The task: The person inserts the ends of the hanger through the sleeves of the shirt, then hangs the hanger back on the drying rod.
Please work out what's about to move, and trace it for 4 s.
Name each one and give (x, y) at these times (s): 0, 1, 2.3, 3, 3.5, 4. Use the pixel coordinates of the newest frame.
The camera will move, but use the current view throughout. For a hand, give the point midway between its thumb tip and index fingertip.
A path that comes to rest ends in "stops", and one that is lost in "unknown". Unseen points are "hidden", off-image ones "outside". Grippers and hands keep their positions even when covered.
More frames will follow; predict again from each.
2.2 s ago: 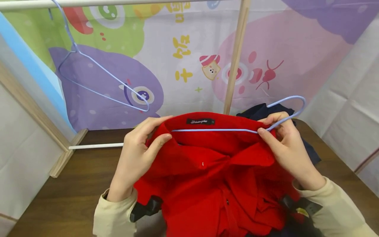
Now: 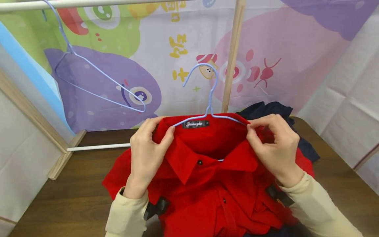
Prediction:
red button-up shirt: (210, 184) (215, 179) (216, 178) (219, 179) (234, 169) (240, 153)
light blue wire hanger: (209, 114) (214, 106) (214, 111) (213, 106) (227, 91) (222, 68)
left hand: (169, 123) (171, 121) (158, 135) (158, 131) (175, 106) (177, 77)
right hand: (247, 124) (249, 122) (244, 124) (275, 129) (301, 118) (303, 96)

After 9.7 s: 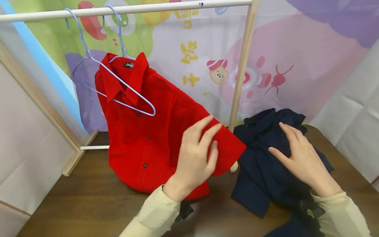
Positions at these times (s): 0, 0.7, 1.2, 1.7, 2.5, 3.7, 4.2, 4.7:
navy button-up shirt: (275, 161) (275, 161) (275, 161) (281, 164) (277, 171) (294, 187) (293, 187) (286, 192)
left hand: (215, 134) (258, 162) (268, 176) (261, 191) (258, 193) (264, 170) (265, 171) (270, 168)
right hand: (268, 136) (273, 141) (282, 144) (281, 156) (275, 165) (297, 165) (292, 158) (266, 159)

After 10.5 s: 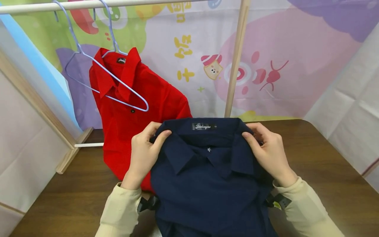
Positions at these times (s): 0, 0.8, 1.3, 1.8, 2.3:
left hand: (168, 131) (175, 132) stops
right hand: (239, 131) (234, 144) (227, 145) (223, 145) unknown

